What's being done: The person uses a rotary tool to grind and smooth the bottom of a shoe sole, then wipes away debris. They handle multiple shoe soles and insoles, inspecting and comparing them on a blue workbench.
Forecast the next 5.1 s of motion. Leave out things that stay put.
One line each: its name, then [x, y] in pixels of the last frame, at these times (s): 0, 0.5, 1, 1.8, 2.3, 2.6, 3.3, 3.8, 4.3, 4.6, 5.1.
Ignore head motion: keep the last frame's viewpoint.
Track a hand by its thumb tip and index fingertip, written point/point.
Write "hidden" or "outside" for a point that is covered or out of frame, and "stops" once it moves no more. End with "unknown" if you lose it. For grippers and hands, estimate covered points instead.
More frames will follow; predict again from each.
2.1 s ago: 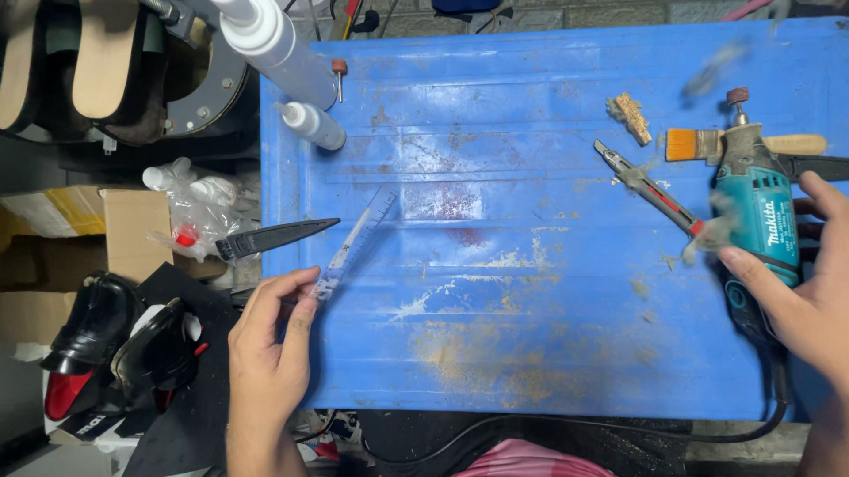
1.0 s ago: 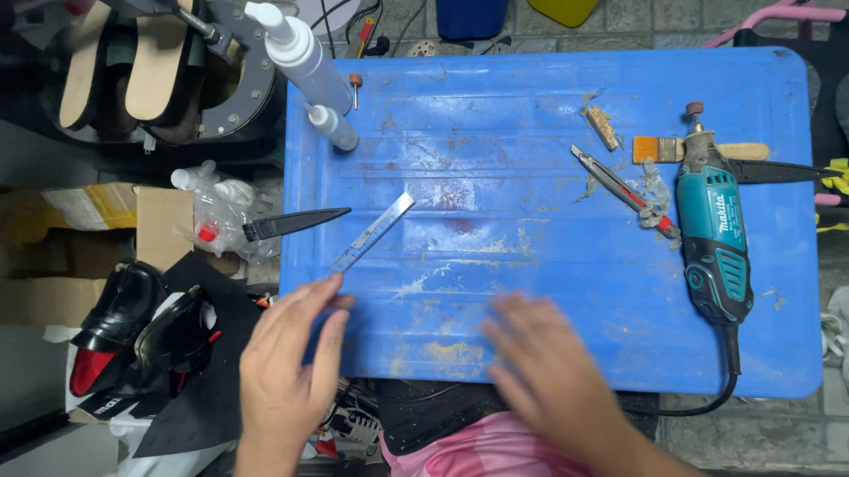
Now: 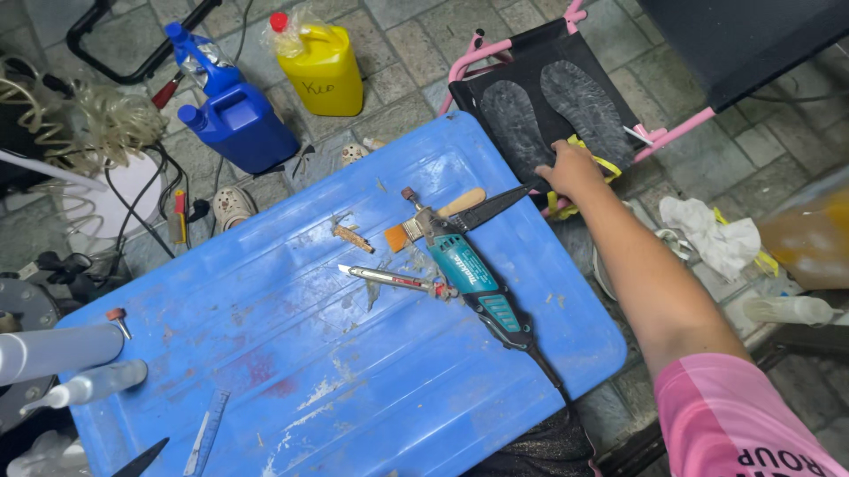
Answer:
black rubber sole: [512, 126] [592, 118] [389, 352] outside [434, 472] [308, 394] [418, 326] [314, 446] [297, 424] [321, 403] [429, 366]
left hand: [408, 453]/[406, 449] [350, 463]/[357, 454] [339, 341]/[324, 294] [79, 386]/[7, 357] [171, 345]/[145, 328] [211, 330]/[187, 307] [247, 358]/[224, 322] [258, 394]/[227, 349] [228, 448]/[266, 429] [230, 466]/[262, 446] [238, 348]/[245, 335]
right hand: [538, 170]/[556, 144] [626, 127]/[627, 121] [478, 406]/[397, 367] outside outside/[301, 473] outside/[409, 337] [473, 401]/[477, 292] outside/[290, 414] outside/[297, 463] [413, 461]/[388, 426] [546, 422]/[523, 381]

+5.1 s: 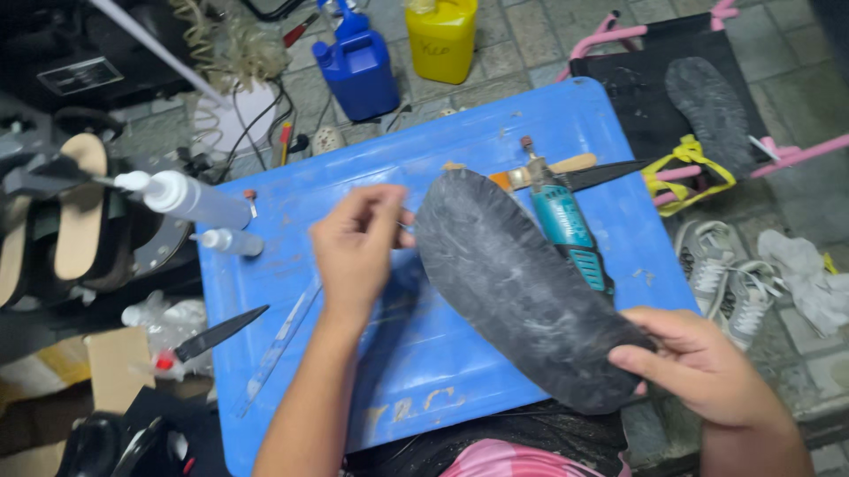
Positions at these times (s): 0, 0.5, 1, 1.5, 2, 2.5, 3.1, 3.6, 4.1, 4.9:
black rubber sole: [524, 289] [751, 156] [691, 135] [647, 120] stops
black rubber sole: [710, 113] [710, 113] [710, 113] [710, 113] [710, 113] [710, 113] [710, 113] [710, 113] [710, 113] [823, 84]
yellow strap: [686, 172] [686, 172] [686, 172] [686, 172] [686, 172] [686, 172] [686, 172] [686, 172] [686, 172] [763, 148]
left hand: [405, 199]/[406, 195] [383, 269]/[389, 251] [440, 208]/[435, 179] [436, 251]/[424, 234] [373, 173]/[375, 140] [422, 172]/[425, 121] [663, 456]/[661, 395] [399, 130]/[445, 107] [561, 117]/[554, 68] [360, 261]/[358, 246]
right hand: [632, 359]/[617, 320] [779, 161]/[778, 141] [600, 100]/[638, 48] [335, 226]/[324, 205] [370, 251]/[372, 183] [338, 295]/[324, 233] [392, 191]/[397, 177] [434, 214]/[428, 141] [748, 100]/[642, 83] outside

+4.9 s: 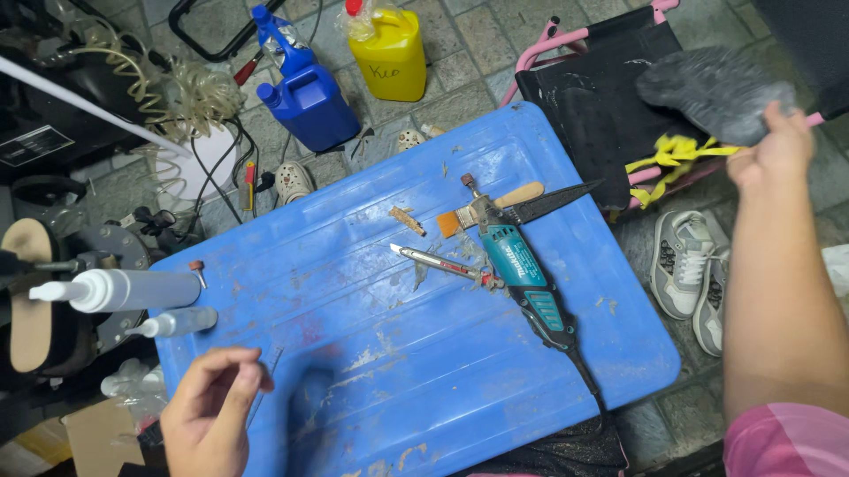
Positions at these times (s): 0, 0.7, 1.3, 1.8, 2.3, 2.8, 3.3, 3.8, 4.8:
black rubber sole: [716, 93] [300, 384] [385, 332] [350, 366] [518, 470] [398, 321] [383, 337] [329, 372] [353, 341]
yellow strap: [674, 159] [487, 319] stops
left hand: [253, 374]/[251, 356] [161, 290]/[248, 242] [217, 350]/[231, 303] [240, 438]/[176, 348] [177, 295]/[192, 265] [271, 250]/[255, 226] [279, 261]/[255, 236] [291, 277]/[261, 248] outside/[335, 443]
right hand: [761, 93]/[766, 85] [376, 467]/[336, 467] [439, 401]/[431, 389] [439, 434]/[353, 382] outside/[456, 342] outside/[450, 354] outside/[349, 372] [367, 476]/[318, 391] [387, 386]/[290, 376]

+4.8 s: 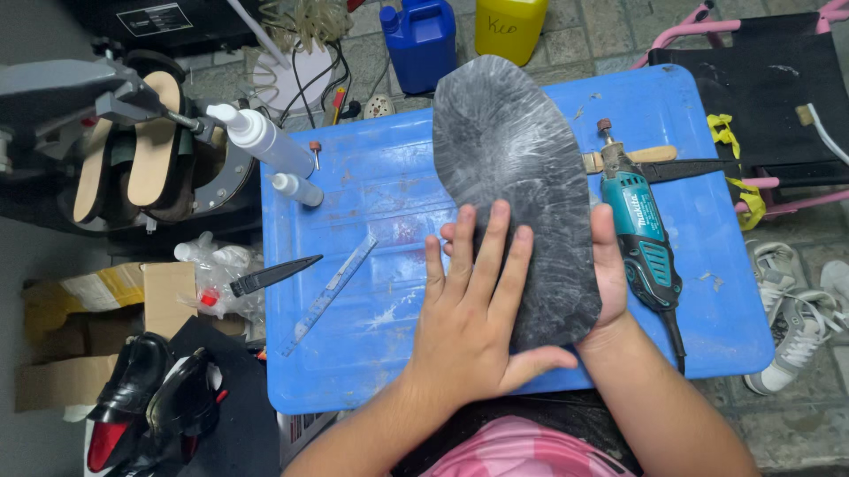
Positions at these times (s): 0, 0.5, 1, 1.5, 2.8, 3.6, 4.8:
black rubber sole: [520, 199] [525, 185] [539, 289] [539, 299] [489, 261] [526, 270] [781, 70]
left hand: [573, 377]/[528, 254] [611, 381]/[566, 254] [581, 174]/[501, 46] [486, 195]/[485, 190] [610, 289]/[581, 195] [486, 183]/[446, 181] unknown
right hand: [612, 201]/[482, 197] [621, 218]/[490, 197] [612, 312]/[491, 287] [598, 353]/[506, 324] [604, 316]/[534, 258] [655, 305]/[652, 265] [814, 95]/outside

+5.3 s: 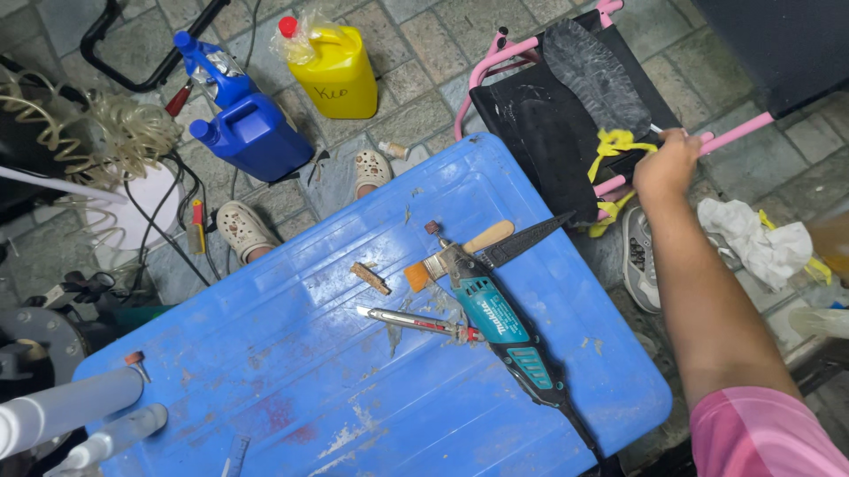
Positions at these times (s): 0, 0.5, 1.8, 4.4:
black rubber sole: [552, 135] [538, 139] outside hidden
yellow strap: [614, 162] [624, 179] stops
right hand: [645, 149]/[666, 124] [546, 218]/[563, 154] outside unknown

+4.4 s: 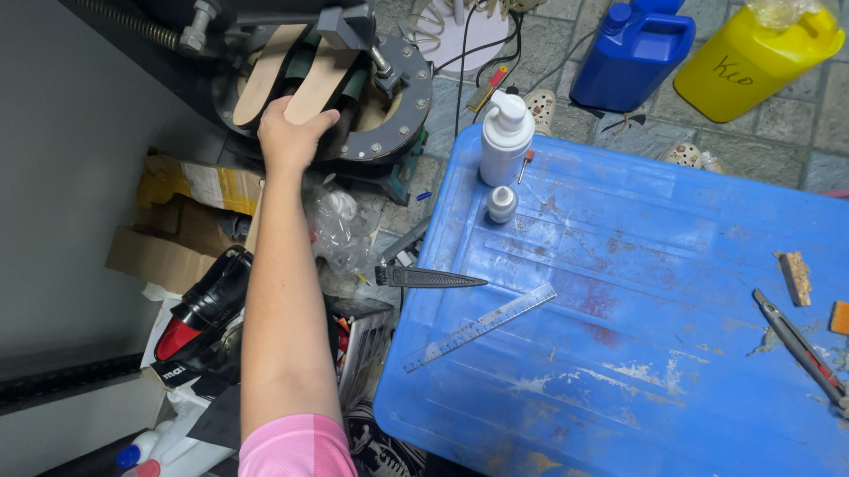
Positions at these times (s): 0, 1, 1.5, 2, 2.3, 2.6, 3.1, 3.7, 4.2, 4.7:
green sandal with tan sole: [326, 73] [284, 147] [355, 215] [708, 376] [715, 362] [733, 353] [743, 362] [746, 350] [762, 357] [700, 351]
left hand: [335, 113]/[297, 97] [298, 238]/[257, 201] [343, 361]/[268, 297] outside outside [439, 476]/[592, 378] [511, 444]/outside outside outside outside

